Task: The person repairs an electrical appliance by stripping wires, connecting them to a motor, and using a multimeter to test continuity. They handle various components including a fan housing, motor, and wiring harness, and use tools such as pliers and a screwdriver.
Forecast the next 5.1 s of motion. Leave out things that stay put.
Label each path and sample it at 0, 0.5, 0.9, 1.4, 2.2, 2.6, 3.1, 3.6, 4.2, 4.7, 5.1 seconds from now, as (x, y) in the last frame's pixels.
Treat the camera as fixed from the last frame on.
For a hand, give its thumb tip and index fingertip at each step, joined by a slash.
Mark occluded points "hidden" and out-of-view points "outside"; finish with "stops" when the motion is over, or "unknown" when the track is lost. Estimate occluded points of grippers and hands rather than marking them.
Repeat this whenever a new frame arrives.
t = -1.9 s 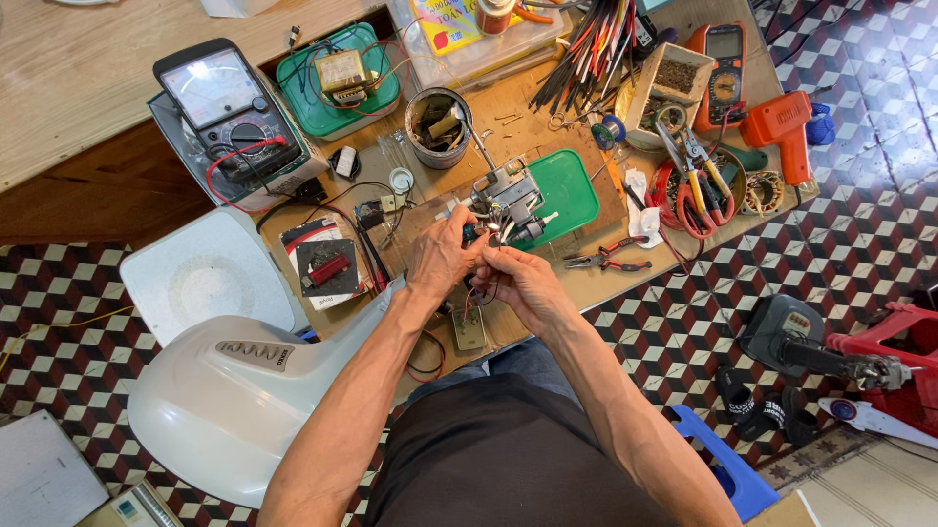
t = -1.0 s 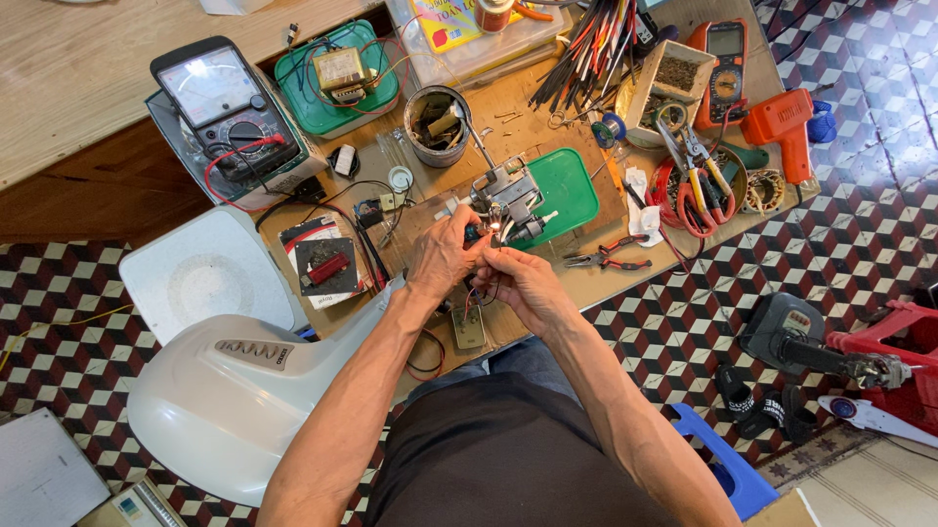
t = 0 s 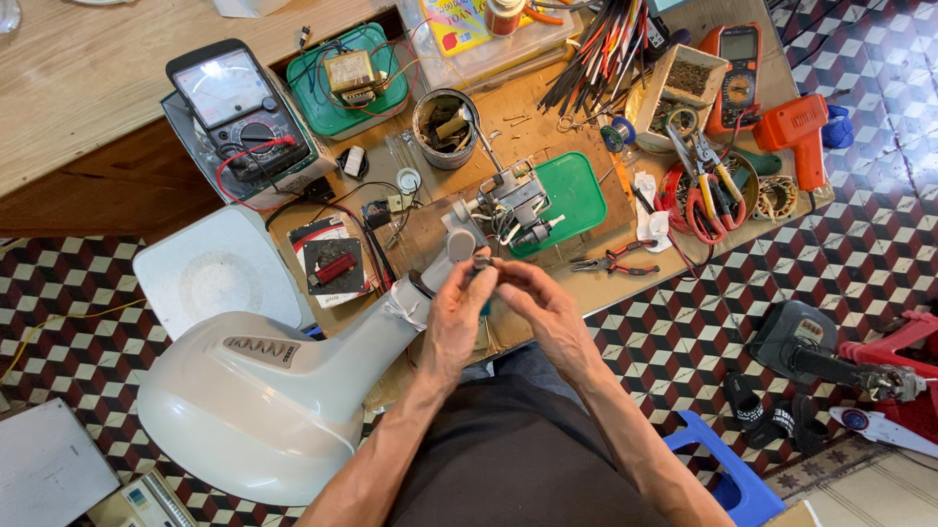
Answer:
teal lighter: (484, 293) (546, 252) (552, 241) (552, 217) (548, 234) (543, 237) (539, 238) (536, 233) (576, 208) (607, 220) (640, 188)
small black capacitor with red wires: (485, 299) (487, 296) (500, 281) (525, 261) (529, 264) (529, 263) (526, 265) (526, 265) (519, 264) (504, 274) (506, 273)
left hand: (486, 274)/(493, 258) (482, 269)/(474, 249) (501, 258)/(504, 247) (525, 250)/(515, 252) (525, 253)/(517, 254) (523, 249)/(516, 251) (521, 250)/(516, 253) (521, 254)/(516, 250) (515, 254)/(514, 249) (491, 254)/(495, 248) (497, 254)/(499, 248)
right hand: (511, 296)/(502, 272) (535, 265)/(529, 259) (540, 238)/(533, 240) (551, 225)/(546, 228) (539, 210)/(553, 236) (535, 215)/(552, 235) (531, 214)/(549, 236) (525, 210)/(545, 231) (584, 173)/(567, 201) (605, 207)/(597, 202) (636, 185)/(632, 181)

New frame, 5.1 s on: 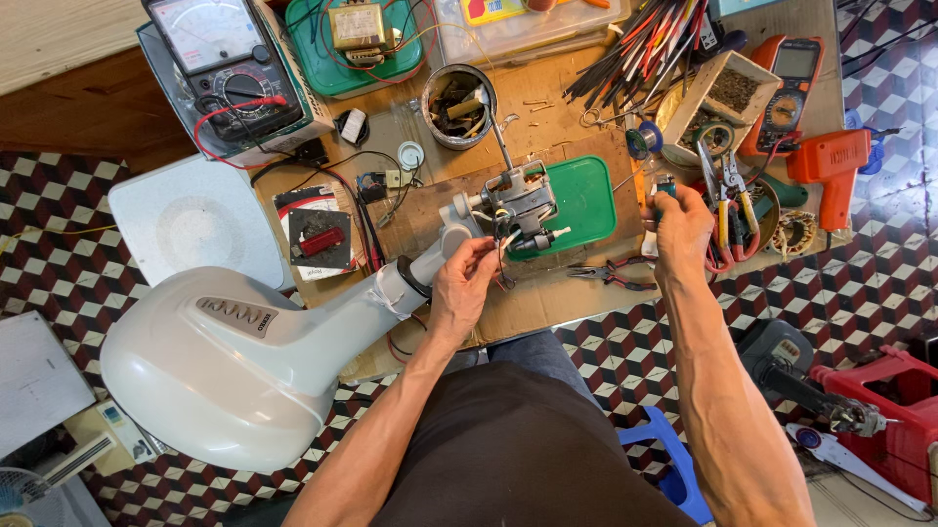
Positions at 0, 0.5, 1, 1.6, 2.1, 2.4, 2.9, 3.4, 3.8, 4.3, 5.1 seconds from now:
teal lighter: (664, 198) (653, 194) (652, 204) (652, 204) (652, 204) (652, 204) (652, 204) (652, 204) (652, 204) (653, 209) (483, 297)
small black capacitor with red wires: (503, 274) (499, 283) (486, 287) (492, 303) (478, 326) (474, 344) (466, 342) (468, 322) (451, 299) (449, 307) (465, 332)
left hand: (496, 253)/(500, 244) (496, 266)/(493, 244) (477, 271)/(485, 263) (480, 278)/(492, 271) (486, 305)/(488, 305) (468, 272)/(476, 269) (468, 266)/(477, 265) (456, 272)/(465, 264) (449, 270)/(451, 269) (445, 274)/(445, 275) (453, 280)/(454, 284)
right hand: (660, 194)/(657, 188) (651, 205)/(658, 184) (515, 321)/(513, 272) (494, 313)/(482, 311) (487, 329)/(477, 325) (487, 348)/(474, 344) (478, 351)/(467, 347) (476, 334)/(466, 331) (648, 222)/(650, 218) (644, 213)/(654, 205) (484, 262)/(476, 281)

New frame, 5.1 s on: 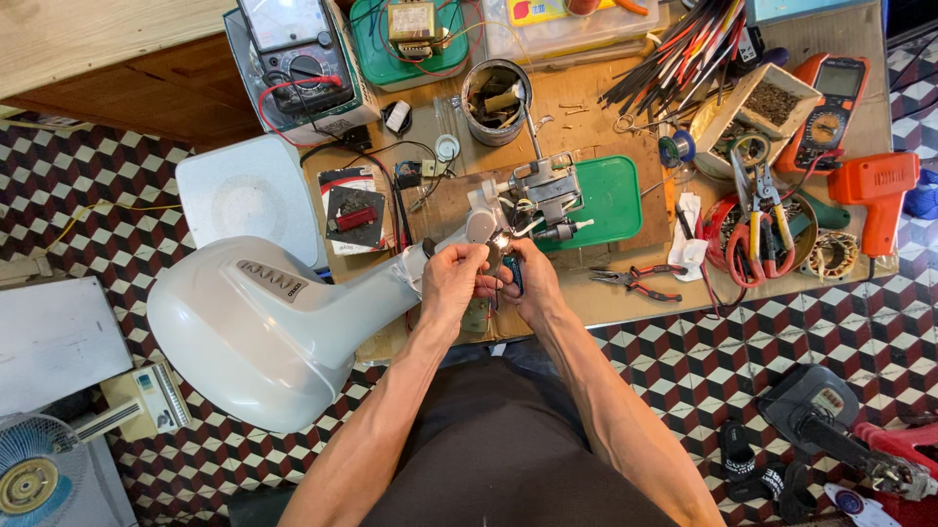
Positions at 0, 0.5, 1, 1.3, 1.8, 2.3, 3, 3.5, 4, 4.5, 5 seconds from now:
left hand: (483, 247)/(484, 254) (483, 248)/(487, 255) (483, 249)/(488, 259) (482, 248)/(486, 257) (482, 253)/(477, 254) (484, 254)/(476, 254) (486, 254)/(487, 250) (503, 259)/(506, 259) (499, 260)/(500, 264) stops

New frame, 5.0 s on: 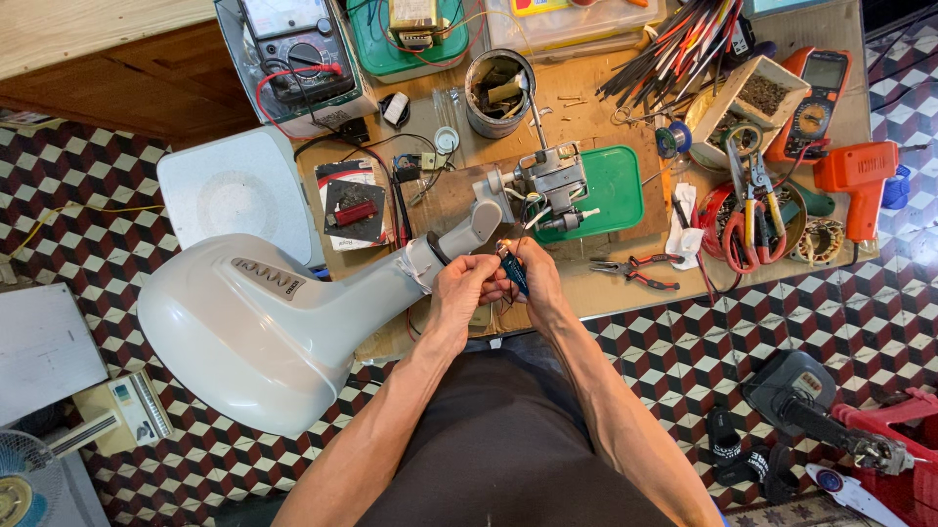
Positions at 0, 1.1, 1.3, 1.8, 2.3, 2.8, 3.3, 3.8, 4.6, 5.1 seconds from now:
teal lighter: (514, 272) (671, 213) (697, 190) (697, 190) (697, 190) (697, 190) (697, 190) hidden hidden hidden
small black capacitor with red wires: (492, 306) (491, 293) (492, 295) (505, 318) (554, 332) (556, 371) (644, 316) (682, 160) hidden hidden
left hand: (492, 257)/(493, 263) (489, 252)/(492, 254) (489, 252)/(494, 250) (494, 240)/(500, 238) (546, 282)/(559, 280) (524, 265)/(527, 270) (410, 223)/(440, 228) (502, 260)/(490, 248) (403, 279)/(420, 282) (447, 288)/(448, 294)
right hand: (517, 243)/(509, 254) (652, 217)/(656, 218) (644, 226)/(655, 207) (514, 306)/(501, 302) (555, 332)/(538, 346) (555, 383)/(551, 407) (664, 289)/(638, 293) (689, 181)/(699, 157) (571, 135)/(576, 145) (582, 209)/(594, 180)

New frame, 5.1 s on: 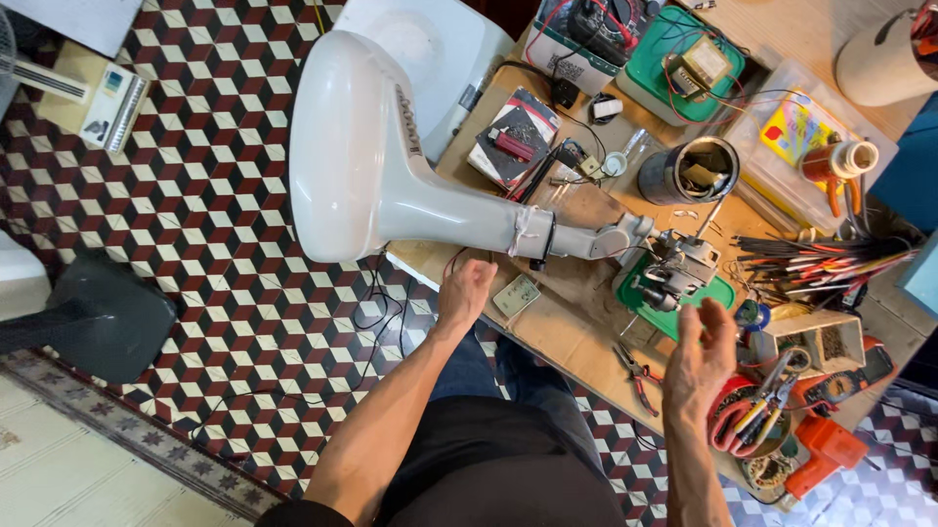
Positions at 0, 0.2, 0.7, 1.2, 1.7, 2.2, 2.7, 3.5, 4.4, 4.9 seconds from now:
white fan body with exposed motor: (410, 193) (410, 193) (410, 193) (410, 193) (410, 193) (410, 193) (410, 193) (410, 193) (410, 193) (372, 197)
beige power socket block: (516, 296) (520, 301) (467, 330) (225, 507) (183, 506) (381, 391) (457, 239) outside (726, 34) (726, 31)
left hand: (500, 269)/(489, 274) (517, 317)/(501, 286) (490, 326)/(471, 306) (220, 487)/(237, 465) (179, 491)/(201, 467) (396, 379)/(393, 367) (458, 242)/(453, 228) outside (685, 49)/(662, 26) (328, 90)/(224, 55)
right hand: (688, 315)/(706, 304) (618, 354)/(627, 334) (561, 381)/(557, 369) (436, 423)/(438, 411) (429, 459)/(435, 444) (465, 454)/(470, 439) (544, 412)/(537, 404) (556, 304)/(548, 306) (569, 332)/(563, 330) (567, 250)/(567, 251)

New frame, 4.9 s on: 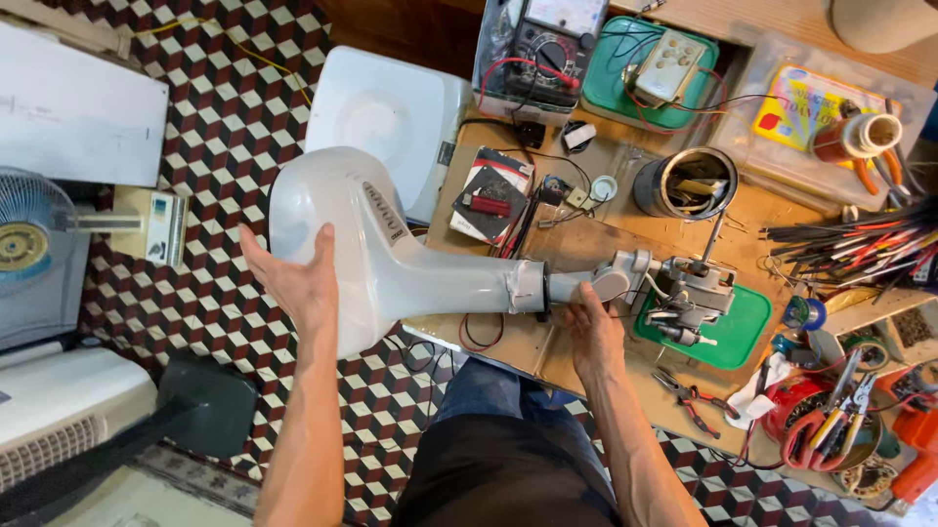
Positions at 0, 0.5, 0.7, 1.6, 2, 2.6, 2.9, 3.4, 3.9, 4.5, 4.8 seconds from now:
white fan body with exposed motor: (399, 275) (384, 282) (362, 321) (401, 496) (471, 518) outside outside outside outside outside outside
left hand: (330, 227)/(243, 226) (297, 248)/(244, 243) (253, 317)/(193, 321) outside outside outside outside outside outside outside outside
right hand: (588, 288)/(591, 284) (580, 288)/(588, 283) (562, 319)/(569, 311) outside outside outside outside outside unknown

